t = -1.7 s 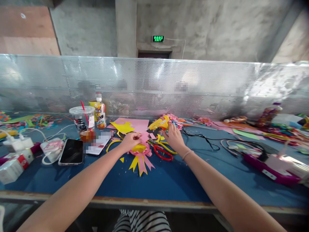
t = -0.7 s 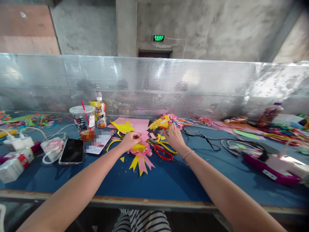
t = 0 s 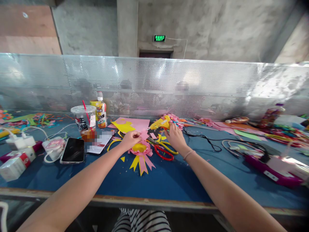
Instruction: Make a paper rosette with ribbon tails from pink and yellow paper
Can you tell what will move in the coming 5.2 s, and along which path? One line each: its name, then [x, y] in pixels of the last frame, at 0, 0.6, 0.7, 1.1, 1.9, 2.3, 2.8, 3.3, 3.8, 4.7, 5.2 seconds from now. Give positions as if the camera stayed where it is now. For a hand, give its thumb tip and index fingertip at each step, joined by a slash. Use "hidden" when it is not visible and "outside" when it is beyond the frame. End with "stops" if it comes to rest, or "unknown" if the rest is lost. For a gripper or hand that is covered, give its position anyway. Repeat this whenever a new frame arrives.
left hand: [141, 138]/[141, 140] [141, 138]/[140, 139] [141, 138]/[140, 139] [141, 139]/[141, 139] [141, 140]/[141, 141] [141, 139]/[141, 141] [142, 140]/[142, 140] [142, 140]/[142, 140] [143, 138]/[139, 132] [141, 131]/[138, 132] [141, 132]/[140, 133]

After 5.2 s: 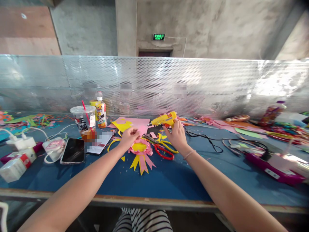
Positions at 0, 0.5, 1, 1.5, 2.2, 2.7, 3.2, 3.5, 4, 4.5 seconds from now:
yellow hot glue gun: [165, 119] [163, 120] [163, 119] [162, 120] [162, 120] [162, 120] [162, 120] [165, 120] [199, 127] [207, 134]
left hand: [141, 132]/[140, 133] [142, 133]/[141, 134] [142, 134]/[141, 133] [142, 134]/[141, 134] [141, 133]/[140, 133] [141, 132]/[140, 133] [141, 131]/[139, 131] [140, 130]/[138, 132] [139, 129]/[135, 129] [140, 130]/[136, 131]
right hand: [164, 127]/[171, 119] [164, 128]/[168, 121] [165, 127]/[168, 120] [165, 127]/[168, 120] [165, 127]/[168, 120] [166, 127]/[167, 121] [165, 127]/[168, 120] [166, 129]/[172, 122] [194, 128]/[201, 126] [203, 128]/[210, 126]

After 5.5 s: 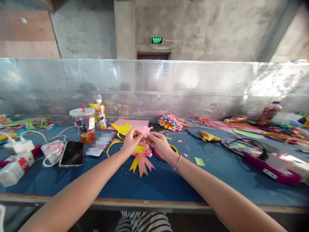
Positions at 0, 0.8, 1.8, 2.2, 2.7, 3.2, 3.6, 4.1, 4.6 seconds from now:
pink and yellow paper rosette: [141, 153] [141, 153] [138, 148] [139, 146] [139, 147] [142, 146] [145, 137] [143, 134] [148, 139]
small pink paper piece: [145, 131] [150, 132] [154, 133] [154, 135] [154, 131] [147, 137] [154, 130] [164, 123] [156, 132]
left hand: [144, 133]/[140, 134] [137, 140]/[135, 137] [133, 136]/[133, 137] [135, 132]/[134, 131] [137, 134]/[133, 128] [137, 131]/[134, 126] [142, 136]/[140, 132] [137, 132]/[136, 134] [140, 136]/[143, 134]
right hand: [147, 134]/[146, 135] [151, 132]/[152, 137] [157, 134]/[155, 134] [157, 135]/[155, 133] [156, 132]/[157, 131] [149, 137]/[149, 136] [156, 130]/[157, 130] [167, 124]/[167, 123] [161, 131]/[157, 130]

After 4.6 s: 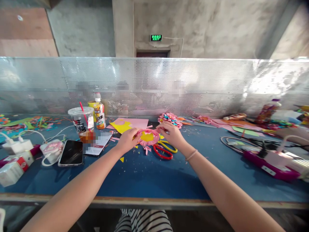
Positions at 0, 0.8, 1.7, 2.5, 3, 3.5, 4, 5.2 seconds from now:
pink and yellow paper rosette: [147, 137] [147, 142] [146, 138] [142, 134] [142, 135] [144, 133] [144, 132] [147, 137]
small pink paper piece: [155, 131] [154, 133] [155, 131] hidden hidden [153, 127] [151, 124] hidden
left hand: [140, 135]/[142, 132] [141, 135]/[136, 138] [140, 134]/[137, 136] [134, 133]/[140, 135] [134, 133]/[140, 136] [138, 134]/[139, 132] [138, 131]/[135, 132] [142, 134]/[140, 133]
right hand: [160, 129]/[156, 129] [156, 134]/[152, 134] [154, 136]/[151, 126] [155, 139]/[146, 138] [155, 140]/[147, 139] [154, 132]/[155, 121] [156, 128]/[155, 125] [157, 126]/[154, 123]

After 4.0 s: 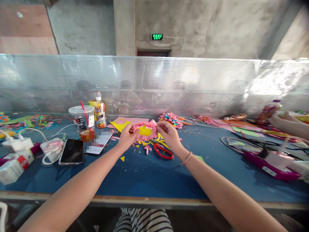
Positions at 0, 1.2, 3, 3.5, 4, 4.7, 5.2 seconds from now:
pink and yellow paper rosette: [145, 131] [148, 136] [147, 138] [149, 141] [157, 134] [150, 152] [149, 154]
left hand: [139, 130]/[136, 131] [143, 133]/[141, 132] [144, 136]/[142, 134] [146, 137]/[144, 137] [124, 120]/[131, 126] [129, 136]/[131, 134] [132, 141]/[132, 139]
right hand: [157, 127]/[156, 125] [159, 125]/[155, 123] [158, 126]/[153, 125] [152, 133]/[152, 132] [162, 128]/[161, 125] [152, 141]/[151, 141] [160, 136]/[156, 134]

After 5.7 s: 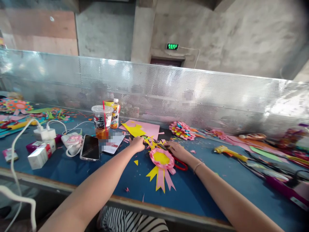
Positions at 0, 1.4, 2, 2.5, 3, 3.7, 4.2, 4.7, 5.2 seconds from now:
large pink paper sheet: [147, 129] [166, 122] [162, 117] [154, 126] stops
small pink paper square: hidden hidden [156, 136] hidden hidden hidden hidden [160, 137] [168, 138]
left hand: [144, 147]/[145, 144] [146, 140]/[145, 135] [149, 145]/[148, 143] [147, 142]/[142, 140] [146, 142]/[141, 140] [146, 143]/[140, 141] [146, 144]/[141, 141] [157, 140]/[157, 141] [160, 143]/[158, 145]
right hand: [170, 146]/[164, 144] [181, 123]/[177, 120] [171, 131]/[169, 127] [157, 135]/[152, 133] [154, 136]/[152, 134] unknown

